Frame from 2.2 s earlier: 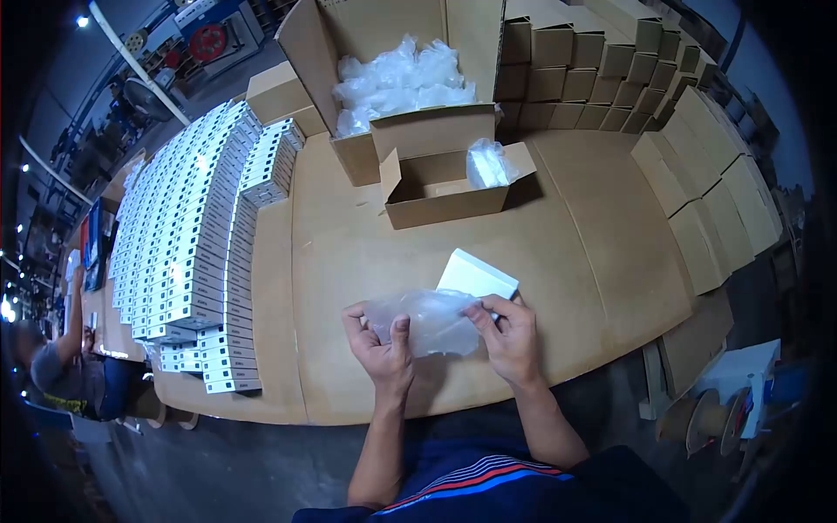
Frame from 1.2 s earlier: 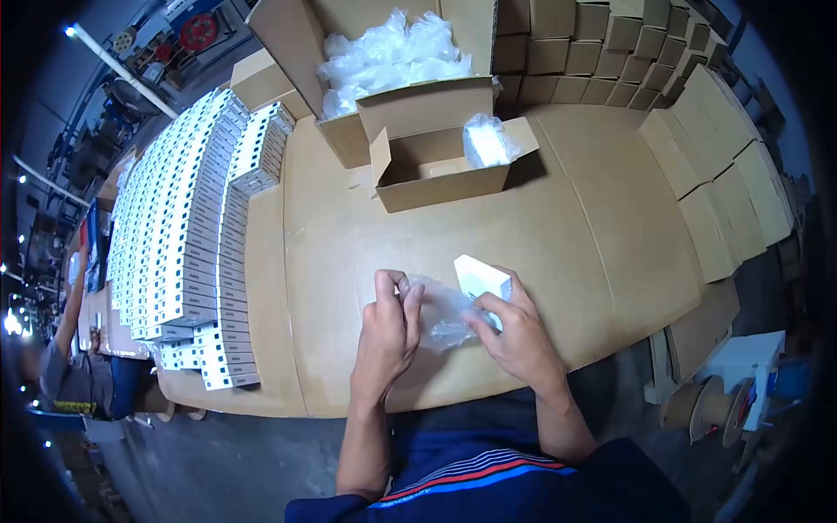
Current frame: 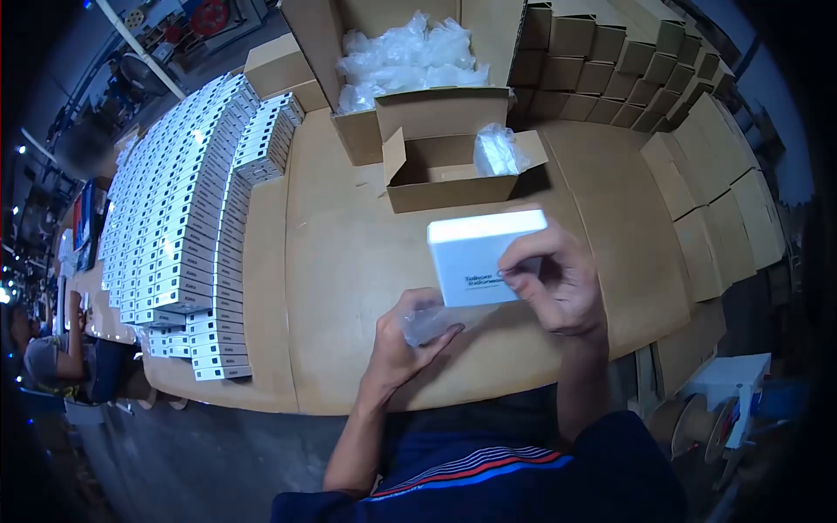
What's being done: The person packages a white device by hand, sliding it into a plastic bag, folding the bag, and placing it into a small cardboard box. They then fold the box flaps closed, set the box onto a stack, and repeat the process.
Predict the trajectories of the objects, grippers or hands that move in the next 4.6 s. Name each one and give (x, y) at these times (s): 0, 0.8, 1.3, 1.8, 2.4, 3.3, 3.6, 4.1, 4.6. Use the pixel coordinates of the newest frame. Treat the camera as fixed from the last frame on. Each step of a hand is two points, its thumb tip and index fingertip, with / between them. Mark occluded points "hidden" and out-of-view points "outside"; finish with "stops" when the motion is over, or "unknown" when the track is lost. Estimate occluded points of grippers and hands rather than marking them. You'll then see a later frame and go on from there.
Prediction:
white square device with logo: (484, 259) (421, 269) (441, 270) (425, 285) (442, 284) (449, 293) (448, 293) (441, 291) (443, 304)
clear plastic bag: (434, 323) (431, 315) (440, 323) (440, 323) (443, 299) (442, 289) (445, 290) (437, 288) (436, 301)
left hand: (460, 328)/(439, 296) (454, 329)/(417, 281) (425, 310)/(418, 285) (387, 293)/(412, 283) (401, 291)/(404, 288) (388, 281)/(389, 260) (427, 290)/(431, 273) (403, 278)/(419, 278) (397, 289)/(394, 272)
right hand: (508, 276)/(505, 262) (438, 269)/(435, 228) (449, 251)/(467, 235) (464, 284)/(466, 259) (478, 282)/(479, 280) (449, 306)/(459, 271) (456, 298)/(453, 280) (462, 314)/(456, 295) (454, 318)/(454, 294)

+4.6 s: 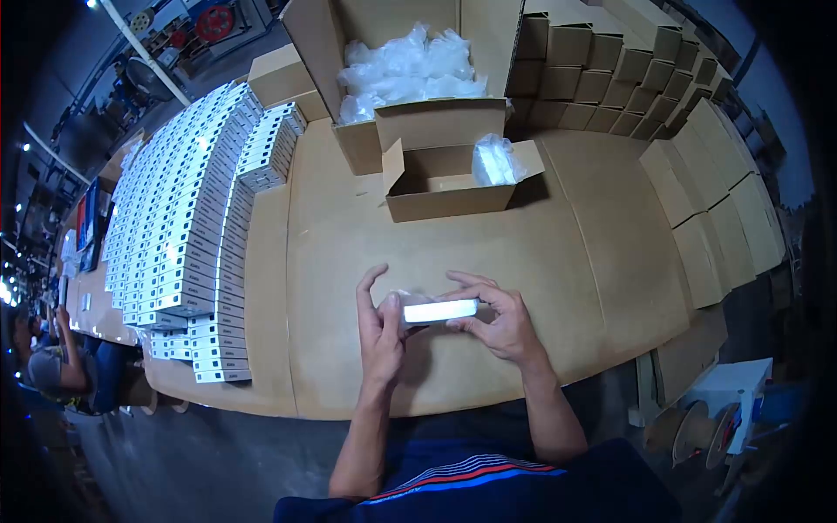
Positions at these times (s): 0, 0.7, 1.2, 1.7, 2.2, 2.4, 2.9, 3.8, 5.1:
white square device with logo: (439, 311) (439, 287) (485, 147) (484, 156) (480, 168) stops
clear plastic bag: (433, 309) (434, 288) (482, 141) (478, 152) (478, 165) stops
white square device with logo: hidden hidden hidden hidden (256, 166) (256, 166) (256, 166) (263, 187) (494, 31)
left hand: (394, 296)/(392, 280) (435, 301)/(426, 269) (408, 247)/(396, 192) (414, 246)/(395, 194) (414, 242)/(394, 192) (413, 245)/(394, 193) (261, 184)/(237, 162) (252, 207)/(248, 191) (402, 41)/(401, 34)
right hand: (450, 325)/(450, 301) (472, 298)/(474, 287) (491, 168)/(501, 153) (480, 173)/(486, 162) (479, 176)/(485, 173) (481, 183)/(486, 174) (295, 178)/(281, 144) (273, 184)/(266, 147) (468, 48)/(481, 14)

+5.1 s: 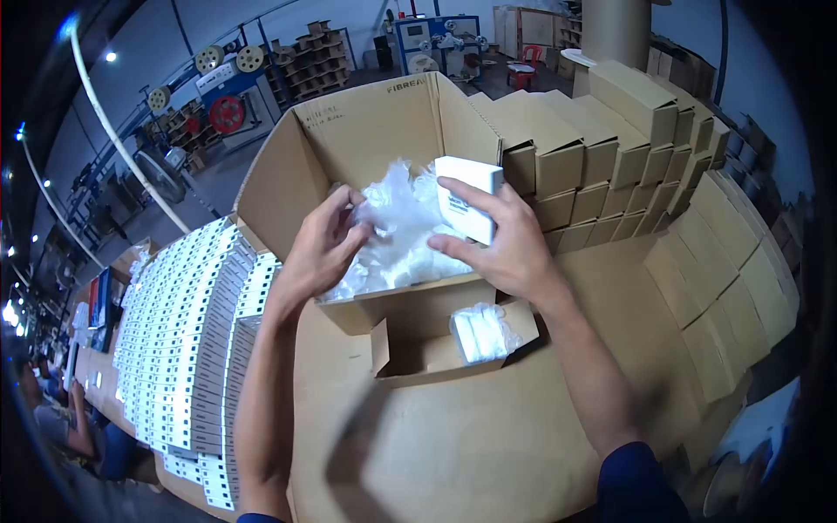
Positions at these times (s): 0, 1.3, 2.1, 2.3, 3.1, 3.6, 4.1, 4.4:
white square device with logo: (468, 199) (440, 464) (452, 464) (462, 457) (467, 473) (473, 476) (494, 467) (473, 472)
clear plastic bag: (396, 216) (413, 493) (415, 495) (408, 490) (429, 503) (419, 500) (433, 469) (413, 481)
left hand: (366, 228)/(366, 216) (399, 493)/(402, 481) (372, 485)/(360, 475) (345, 474)/(333, 464) (412, 483)/(403, 483) (403, 478)/(393, 456) (423, 497)/(372, 448) (437, 507)/(415, 472)
right hand: (433, 246)/(449, 185) (428, 498)/(433, 487) (439, 494)/(439, 481) (439, 489)/(448, 479) (450, 505)/(454, 496) (455, 508)/(462, 501) (457, 496)/(464, 490) (453, 500)/(456, 496)

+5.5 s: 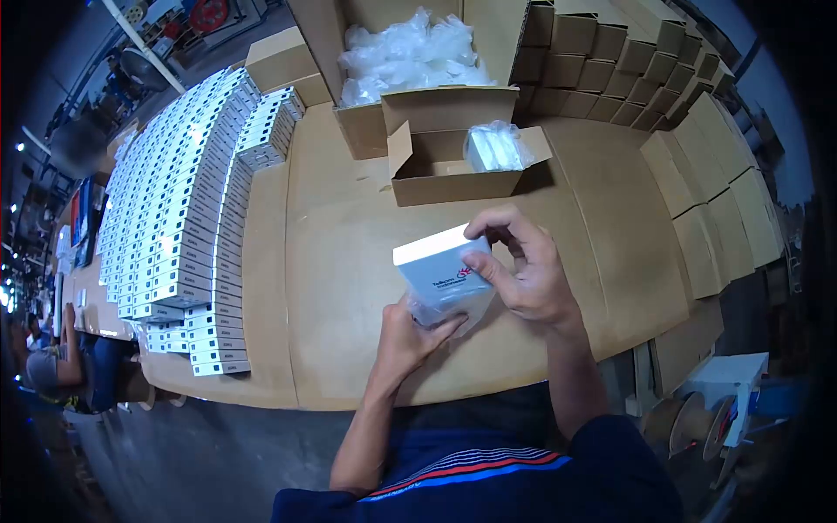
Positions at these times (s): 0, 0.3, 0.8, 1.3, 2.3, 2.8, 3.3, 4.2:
white square device with logo: (442, 267) (433, 272) (457, 258) (417, 270) (428, 287) (435, 294) stops
clear plastic bag: (451, 307) (450, 313) (448, 310) (430, 308) (428, 288) (434, 294) stops
left hand: (462, 318)/(443, 290) (463, 324)/(447, 295) (432, 297)/(432, 278) (383, 281)/(406, 270) (390, 278)/(405, 265) (390, 278)/(400, 268) (408, 287)/(421, 285) (411, 297)/(402, 267)
right hand: (463, 259)/(471, 233) (454, 261)/(462, 232) (477, 236)/(490, 226) (458, 281)/(457, 265) (464, 280)/(465, 274) (437, 303)/(439, 278) (450, 297)/(445, 286) (442, 309)/(438, 284)

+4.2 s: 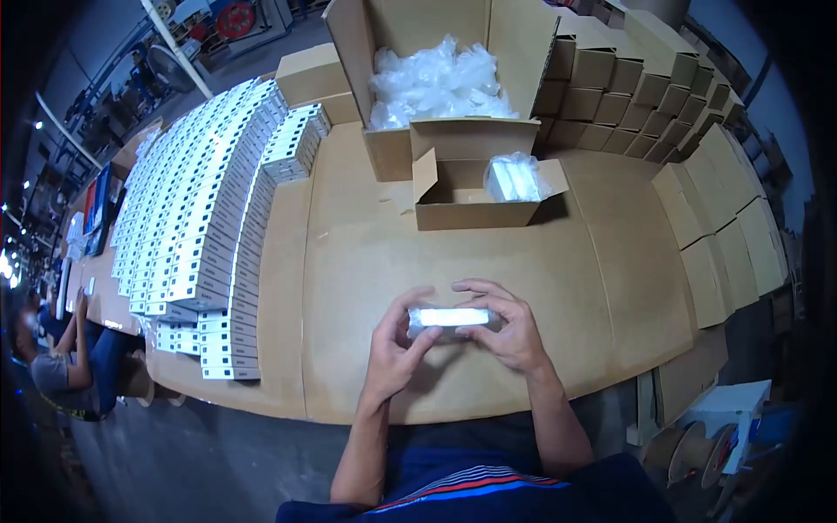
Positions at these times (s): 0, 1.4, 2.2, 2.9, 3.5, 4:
white square device with logo: (452, 319) (490, 179) stops
clear plastic bag: (451, 320) (487, 177) stops
white square device with logo: hidden (283, 158) (283, 158) (288, 172) (427, 149) (506, 74)
left hand: (431, 318)/(423, 289) (439, 242)/(420, 197) (295, 183)/(268, 156) (278, 184)/(276, 168) (389, 154)/(383, 134) (425, 63)/(415, 57)
right hand: (458, 331)/(457, 307) (493, 190)/(499, 186) (312, 170)/(303, 138) (309, 165)/(295, 139) (429, 144)/(413, 146) (506, 82)/(498, 70)

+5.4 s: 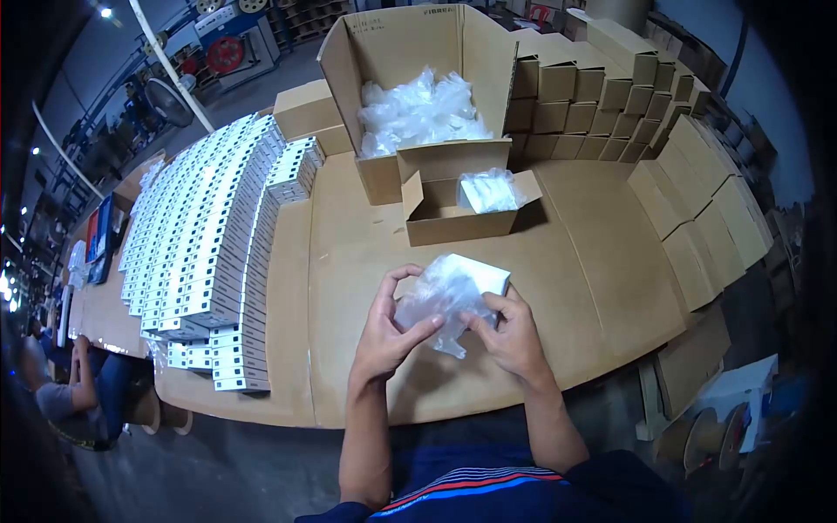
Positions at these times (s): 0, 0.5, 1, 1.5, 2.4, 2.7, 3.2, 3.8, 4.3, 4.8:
white square device with logo: (476, 286) (507, 277) (477, 276) (487, 273) (489, 289) (485, 295) (479, 271) (472, 294) (486, 262) (494, 264)
clear plastic bag: (438, 309) (454, 293) (445, 300) (452, 297) (448, 295) (433, 295) (447, 309) (423, 308) (433, 320) (430, 315)
left hand: (444, 315)/(419, 273) (373, 278)/(378, 248) (437, 287)/(430, 277) (441, 304)/(437, 295) (437, 296)/(431, 290) (399, 280)/(410, 287) (409, 296)/(424, 299) (437, 320)/(418, 293) (440, 326)/(420, 303) (438, 322)/(419, 302)
right hand: (461, 318)/(466, 306) (482, 309)/(495, 296) (459, 304)/(468, 290) (470, 294)/(474, 286) (475, 313)/(482, 305) (466, 325)/(473, 309) (484, 290)/(481, 277) (454, 326)/(462, 316) (489, 282)/(518, 235) (500, 277)/(523, 236)

